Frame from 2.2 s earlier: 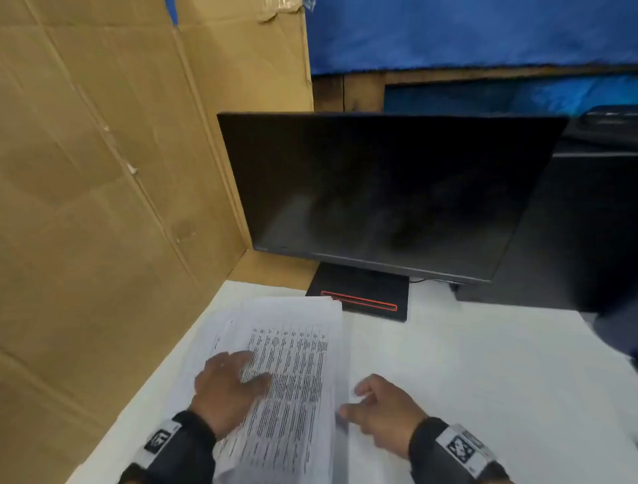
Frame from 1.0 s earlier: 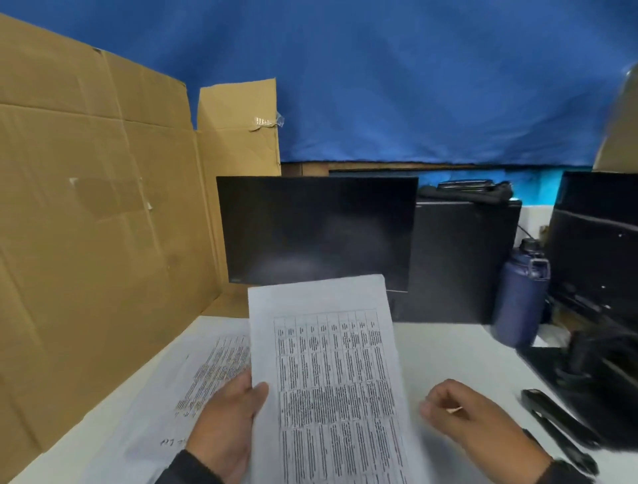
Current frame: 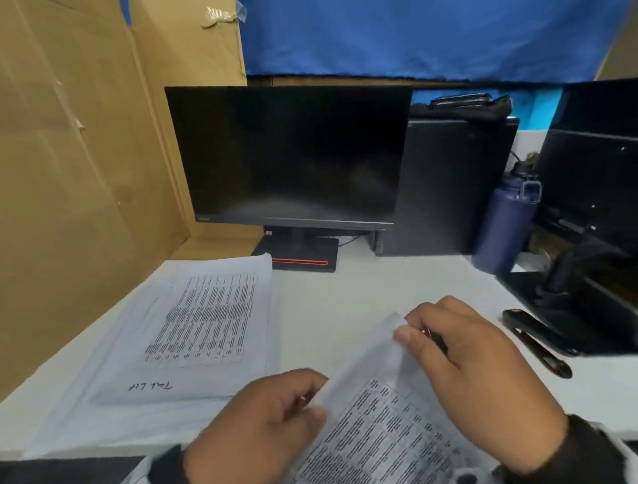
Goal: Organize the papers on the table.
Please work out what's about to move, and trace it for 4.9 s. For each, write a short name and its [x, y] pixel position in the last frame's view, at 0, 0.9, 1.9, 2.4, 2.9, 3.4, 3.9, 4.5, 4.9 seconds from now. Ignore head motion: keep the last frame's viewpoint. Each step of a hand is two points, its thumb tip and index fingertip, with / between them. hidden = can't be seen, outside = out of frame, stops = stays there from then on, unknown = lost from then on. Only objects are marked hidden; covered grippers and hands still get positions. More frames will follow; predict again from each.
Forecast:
printed paper packet marked Admin: [384, 439] [383, 402] [455, 394] [460, 396] [460, 398] [467, 399] [479, 423] [467, 412] [462, 417]
small black stapler: [435, 340] [384, 301] [364, 331] [367, 338] [367, 341] [370, 345] [369, 354] [367, 349] [369, 346]
left hand: [333, 403]/[346, 388] [320, 309]/[323, 319] [365, 389]/[374, 351] [358, 386]/[355, 346] [358, 391]/[354, 353] [357, 390]/[355, 350] [349, 395]/[361, 361] [333, 366]/[356, 356] [332, 369]/[357, 350]
right hand: [400, 331]/[411, 352] [369, 310]/[359, 286] [363, 335]/[361, 329] [363, 346]/[361, 339] [363, 348]/[362, 342] [365, 356]/[366, 346] [361, 363]/[360, 352] [360, 358]/[362, 346] [358, 358]/[364, 347]

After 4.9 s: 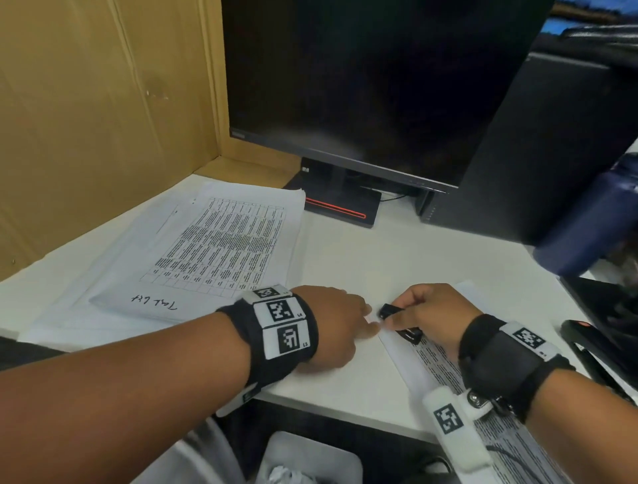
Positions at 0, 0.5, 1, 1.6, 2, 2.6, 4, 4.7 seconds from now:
printed paper packet marked Admin: [493, 427] [493, 429] [498, 432] [489, 424] [471, 386] [466, 400] [500, 408] [523, 419]
small black stapler: [398, 319] [394, 318] [394, 318] [395, 317] [392, 316] [388, 311] [390, 318] [391, 309]
left hand: [352, 333]/[383, 319] [348, 338]/[375, 320] [348, 340]/[391, 324] [350, 341]/[391, 323] [348, 344]/[392, 323] [345, 351]/[390, 325] [342, 346]/[382, 320] [332, 348]/[385, 328]
right hand: [383, 329]/[391, 318] [380, 326]/[384, 314] [380, 323]/[386, 315] [383, 324]/[388, 316] [381, 320]/[390, 314] [385, 313]/[384, 311] [377, 305]/[385, 312] [381, 296]/[390, 307]

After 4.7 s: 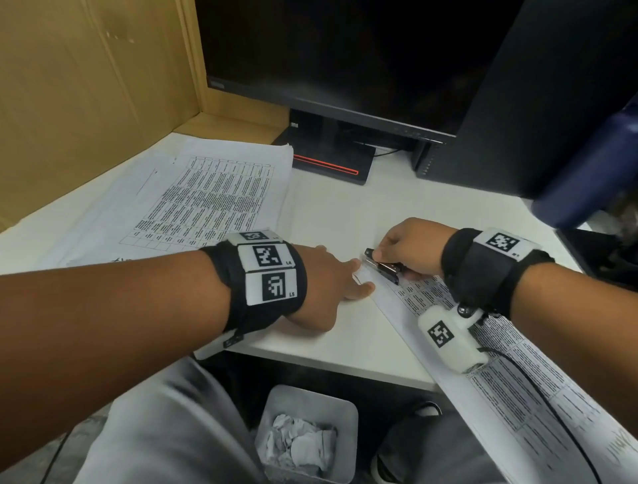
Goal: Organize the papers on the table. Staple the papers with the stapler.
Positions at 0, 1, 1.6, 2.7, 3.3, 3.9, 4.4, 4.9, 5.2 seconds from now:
printed paper packet marked Admin: [508, 364] [500, 383] [485, 364] [482, 359] [482, 359] hidden hidden hidden [394, 248]
small black stapler: [382, 265] hidden hidden [424, 250] [424, 250] [424, 250] hidden hidden hidden
left hand: [321, 304]/[375, 284] [328, 304]/[377, 285] [327, 304]/[379, 282] [257, 382]/[248, 397] [271, 361]/[264, 371] unknown
right hand: [371, 253]/[381, 264] [377, 261]/[365, 257] [362, 260]/[368, 263] [322, 434]/[312, 447] [302, 415]/[294, 412] unknown

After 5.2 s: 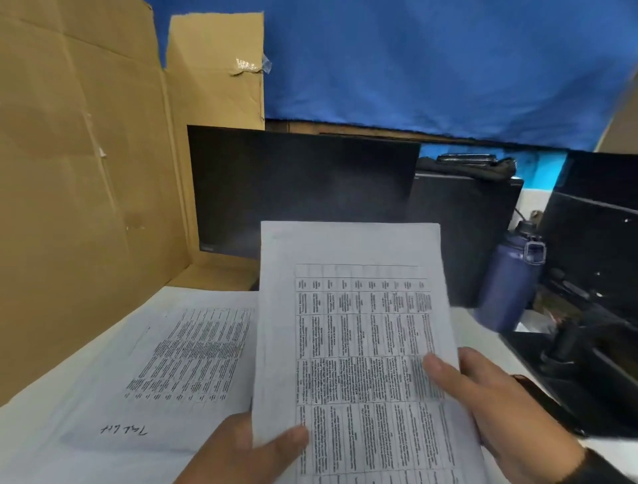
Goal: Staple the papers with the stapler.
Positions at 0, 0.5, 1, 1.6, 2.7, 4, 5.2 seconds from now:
printed paper packet marked Admin: [361, 377] [387, 343] [370, 346] [371, 367] [358, 332] [357, 337] [364, 414]
large black stapler with orange tab: [548, 404] [548, 404] [548, 404] [548, 404] [548, 404] [548, 404] [539, 422]
left hand: [311, 423]/[322, 415] [310, 348]/[306, 335] [297, 363]/[299, 346] [300, 374]/[296, 353] [275, 361]/[292, 357] [299, 361]/[302, 346] [299, 405]/[297, 414]
right hand: [419, 368]/[417, 365] [407, 349]/[421, 313] [449, 335]/[434, 325] [412, 331]/[415, 330] [392, 360]/[412, 331] [395, 354]/[396, 335] [537, 409]/[549, 424]

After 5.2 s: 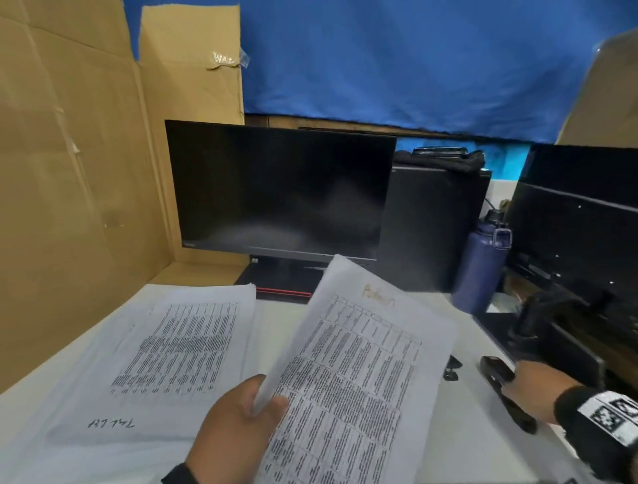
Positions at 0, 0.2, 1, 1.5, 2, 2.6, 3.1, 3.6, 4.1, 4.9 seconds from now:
printed paper packet marked Admin: [349, 394] [353, 403] [365, 446] [340, 369] [350, 323] [349, 322] [353, 313] [345, 409] [304, 407] [338, 439]
large black stapler with orange tab: [506, 391] [518, 380] [507, 346] [530, 325] [494, 289] [485, 279] [483, 264] [563, 291] [529, 299] [429, 309]
left hand: [287, 387]/[286, 395] [291, 389]/[290, 398] [313, 420]/[315, 424] [283, 370]/[293, 386] [309, 347]/[307, 342] [274, 270]/[281, 246] [286, 254]/[299, 247] [273, 293]/[278, 321] [247, 295]/[241, 334] [311, 352]/[290, 386]
right hand: [504, 380]/[515, 393] [511, 364]/[510, 383] [457, 360]/[472, 348] [474, 325]/[498, 323] [444, 290]/[476, 271] [443, 283]/[454, 281] [442, 268]/[452, 270] [512, 245]/[495, 268] [489, 266]/[467, 278] [455, 253]/[411, 271]

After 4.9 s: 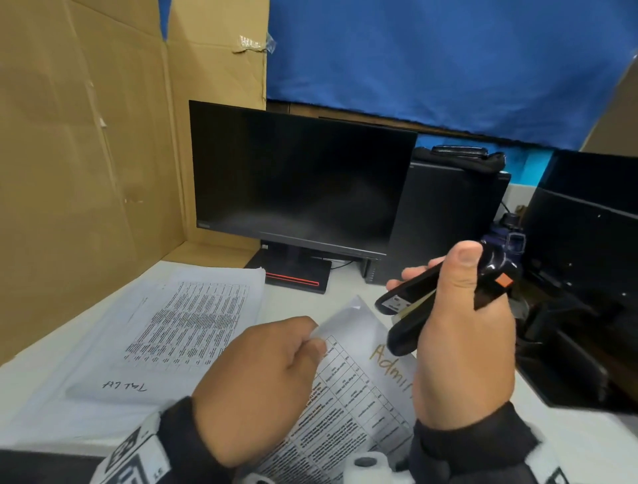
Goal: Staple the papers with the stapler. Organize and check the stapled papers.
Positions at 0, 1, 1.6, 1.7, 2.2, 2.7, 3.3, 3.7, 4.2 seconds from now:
printed paper packet marked Admin: [339, 419] [355, 418] [316, 342] [320, 352] [373, 359] stops
printed paper packet marked Task List: [184, 327] [184, 327] [184, 327] [184, 327] [184, 327] [217, 332] [178, 333] [179, 318] [197, 325]
small black stapler: [452, 360] [452, 360] [452, 360] [452, 360] [452, 360] [442, 349] [423, 337] [361, 396] [303, 407]
large black stapler with orange tab: [444, 297] [426, 306] [501, 403] [498, 407] [505, 396] [499, 389] [491, 378] [484, 369] [484, 369]
left hand: [321, 333]/[299, 363] [355, 362]/[331, 394] [281, 257]/[293, 271] [293, 271]/[285, 287] [369, 432]/[358, 367] [236, 305]/[218, 293] [133, 335]/[129, 319] [138, 303]/[134, 300] [176, 331]/[144, 315]
right hand: [475, 244]/[426, 262] [447, 260]/[402, 283] [474, 384]/[491, 390] [473, 387]/[496, 397] [483, 373]/[503, 383] [421, 359]/[421, 345] [423, 337]/[414, 314] [335, 351]/[337, 352] [268, 364]/[283, 372]

